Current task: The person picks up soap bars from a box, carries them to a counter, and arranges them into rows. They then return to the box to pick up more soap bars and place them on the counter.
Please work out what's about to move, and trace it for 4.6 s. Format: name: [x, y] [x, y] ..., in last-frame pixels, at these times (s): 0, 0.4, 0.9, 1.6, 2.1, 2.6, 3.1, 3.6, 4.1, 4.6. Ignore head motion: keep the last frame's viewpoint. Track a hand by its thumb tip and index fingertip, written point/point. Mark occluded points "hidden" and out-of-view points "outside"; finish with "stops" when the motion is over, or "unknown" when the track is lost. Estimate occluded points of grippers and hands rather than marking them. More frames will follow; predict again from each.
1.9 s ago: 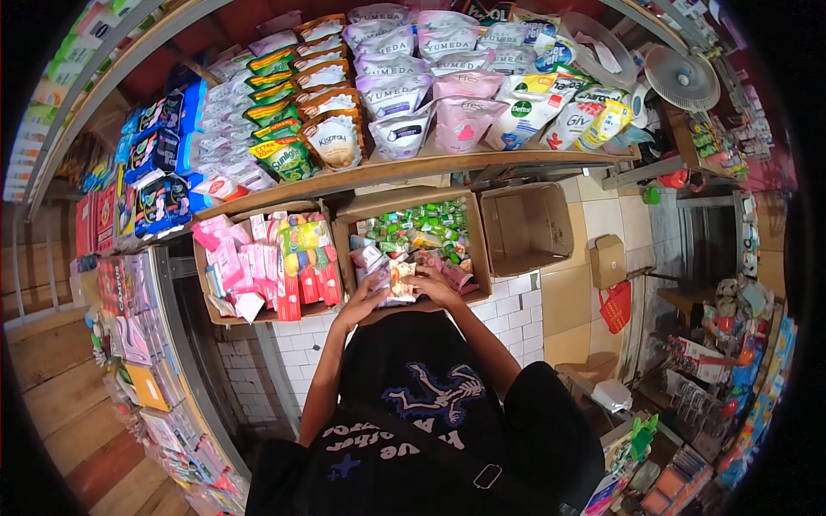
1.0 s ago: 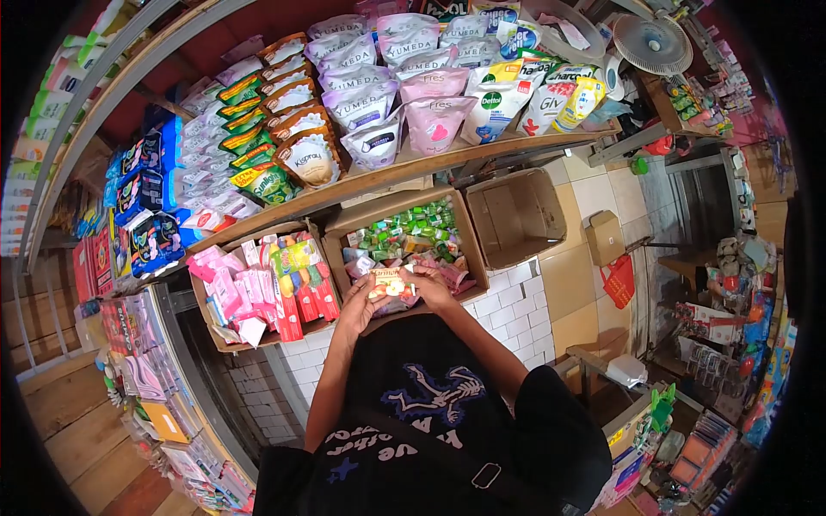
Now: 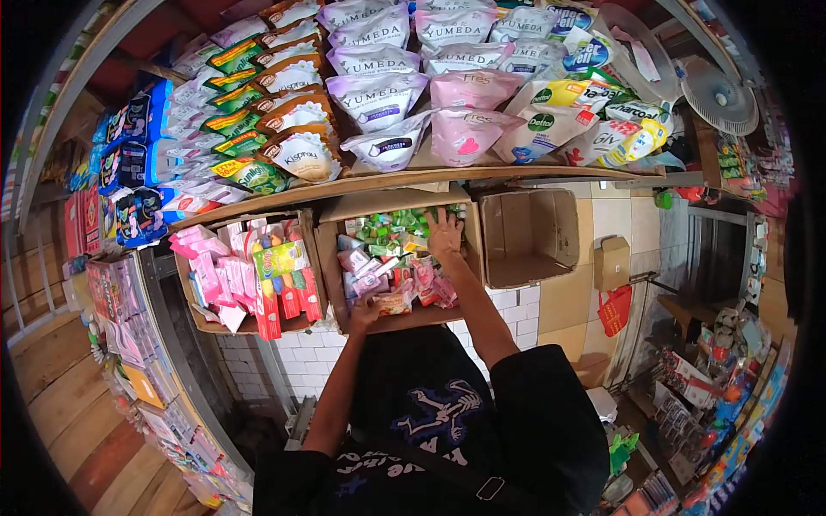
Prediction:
left hand: [379, 304]/[373, 296] [398, 262]/[400, 240] [422, 241]/[431, 220] [369, 241]/[373, 230] [383, 230]/[384, 219] [397, 253]/[398, 231] [394, 254]/[396, 232] [420, 227]/[424, 214] [411, 243]/[422, 233] [414, 253]/[419, 242]
right hand: [432, 236]/[430, 211] [435, 244]/[429, 230] [438, 246]/[426, 228] [400, 248]/[387, 232] [393, 253]/[384, 233] [436, 234]/[433, 220] [444, 234]/[445, 220] [416, 245]/[423, 236] [446, 238]/[453, 224] [426, 231]/[432, 224]

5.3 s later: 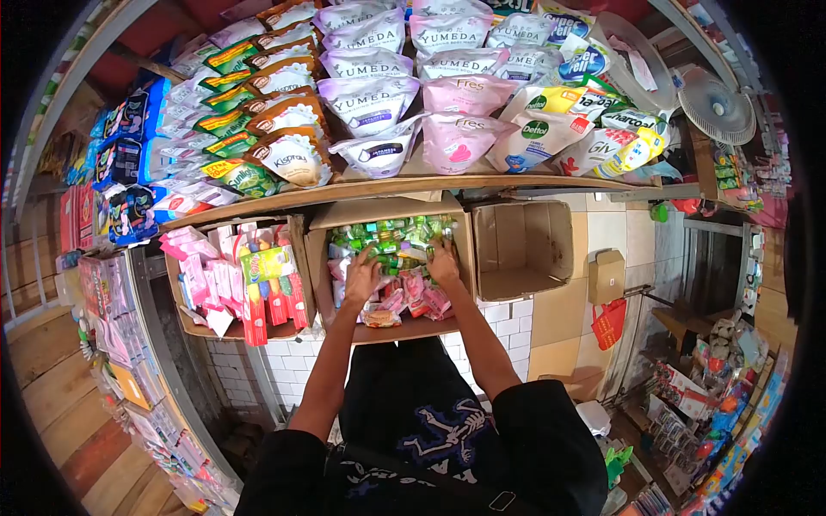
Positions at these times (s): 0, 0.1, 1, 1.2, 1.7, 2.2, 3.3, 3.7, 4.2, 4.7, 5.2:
left hand: [379, 265]/[378, 258] [370, 266]/[366, 257] [376, 256]/[383, 242] [367, 258]/[372, 247] [402, 244]/[408, 233] [396, 245]/[397, 235] [419, 240]/[424, 232] [409, 237]/[417, 227] [378, 243]/[382, 232] [366, 249]/[364, 230] [370, 251]/[369, 231]
right hand: [433, 255]/[432, 240] [430, 259]/[430, 243] [394, 249]/[400, 241] [428, 242]/[434, 231] [444, 238]/[444, 226] [413, 240]/[419, 232] [429, 251]/[444, 227] [436, 245]/[447, 227] [433, 244]/[436, 229] [385, 245]/[383, 229] [422, 245]/[421, 232]

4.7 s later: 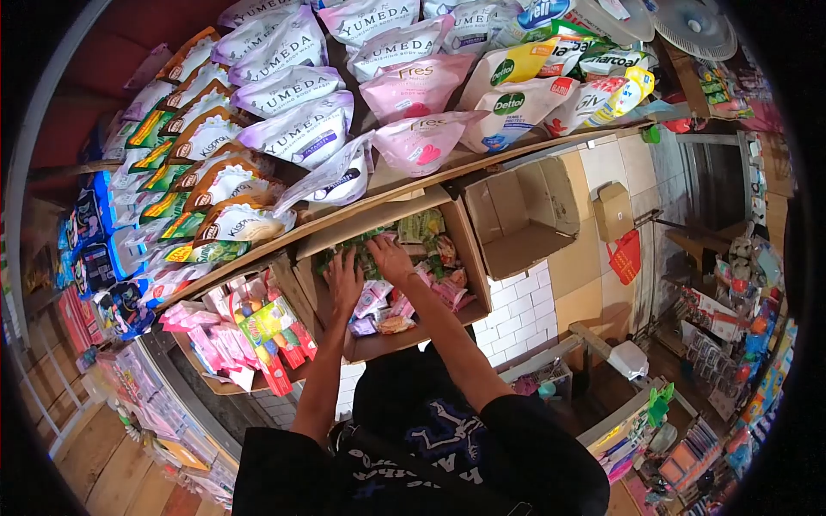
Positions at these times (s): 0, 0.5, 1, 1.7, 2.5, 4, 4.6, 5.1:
green lemon soap bar: hidden hidden hidden [402, 242] [387, 252] [383, 282] [378, 350] [411, 409]
green lemon soap bar: hidden hidden hidden hidden [416, 229] [427, 271] [427, 318] [443, 368]
left hand: [360, 266]/[353, 248] [364, 268]/[357, 248] [380, 262]/[378, 248] [405, 248]/[393, 232] [378, 253]/[378, 253] [359, 280]/[371, 276] [343, 355]/[363, 337] [384, 427]/[398, 403]
right hand: [378, 256]/[371, 240] [417, 244]/[412, 230] [417, 238]/[416, 231] [412, 241]/[409, 243] [427, 231]/[431, 205] [445, 266]/[439, 267] [448, 303]/[436, 302] [454, 353]/[440, 348]

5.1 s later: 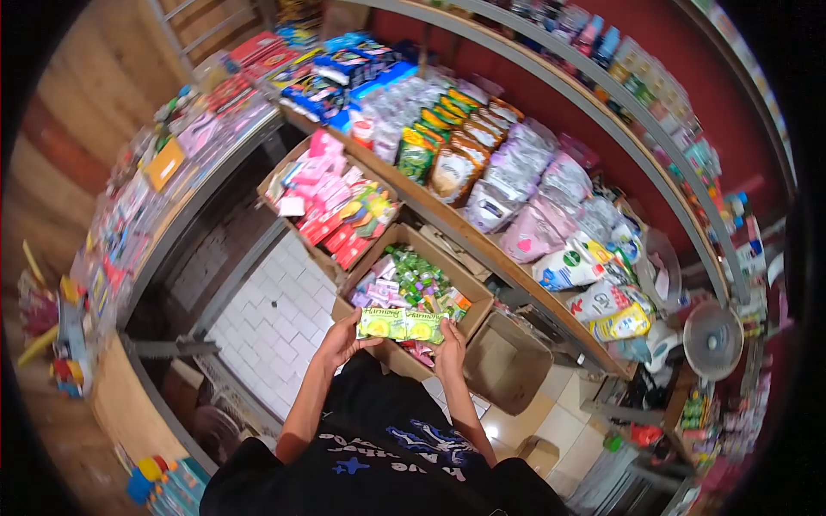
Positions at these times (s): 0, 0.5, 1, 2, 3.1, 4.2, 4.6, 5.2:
green lemon soap bar: [381, 322] [289, 341] [193, 370] [145, 402] [119, 441] [120, 444] [118, 447] [108, 444]
green lemon soap bar: [423, 328] [335, 327] [217, 343] [140, 371] [116, 449] [130, 473] stops
left hand: [358, 307]/[376, 313] [260, 337]/[280, 334] [171, 378]/[184, 366] [139, 421]/[141, 408] [119, 458]/[118, 448] [120, 460]/[118, 450] [118, 461]/[117, 455] [110, 455]/[111, 452]
right hand: [446, 320]/[436, 316] [341, 312]/[333, 315] [206, 328]/[206, 337] [124, 364]/[131, 369] [105, 445]/[109, 447] [117, 467]/[117, 465] [105, 448]/[114, 450] [100, 440]/[104, 441]

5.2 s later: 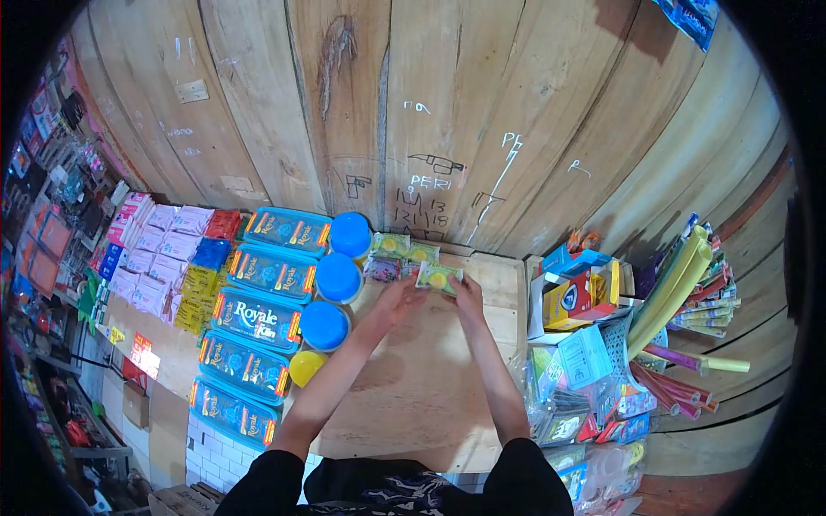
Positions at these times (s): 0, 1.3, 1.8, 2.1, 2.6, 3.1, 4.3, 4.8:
green lemon soap bar: [439, 276] [418, 248] [422, 249] [422, 249] [422, 249] [422, 249] hidden hidden
left hand: [414, 278]/[421, 276] [408, 257]/[403, 248] [381, 320]/[390, 310] [370, 399]/[384, 401] [346, 489]/[339, 490] [327, 508]/[318, 495] outside outside
right hand: [451, 275]/[448, 274] [430, 246]/[443, 246] [439, 327]/[438, 331] [401, 404]/[400, 405] [354, 473]/[353, 480] outside [229, 502]/[228, 497] outside/[206, 513]

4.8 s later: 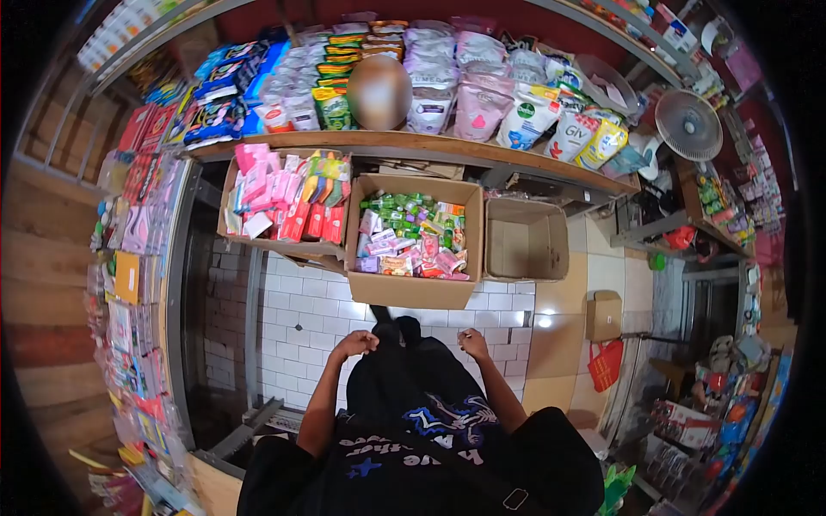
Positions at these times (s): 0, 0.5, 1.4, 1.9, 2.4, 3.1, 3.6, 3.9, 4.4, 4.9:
peach and cream soap bar: [395, 266] [395, 266] [395, 266] [395, 266] [395, 266] [397, 263] [416, 247] [419, 238] [414, 231] [411, 230]
left hand: [377, 343]/[378, 343] [385, 267]/[383, 273] [384, 248]/[381, 250] [386, 243]/[385, 247] [396, 254]/[395, 253] [386, 246]/[382, 251] [413, 226]/[413, 228] [411, 217]/[413, 222] [405, 211]/[408, 216] [402, 210]/[406, 216]
right hand: [457, 332]/[460, 335] [440, 292]/[444, 301] [459, 260]/[464, 257] [446, 260]/[460, 252] [450, 258]/[465, 249] [405, 261]/[414, 260] [429, 250]/[430, 249] [446, 232]/[444, 231] [454, 243]/[454, 256] [458, 225]/[452, 224]

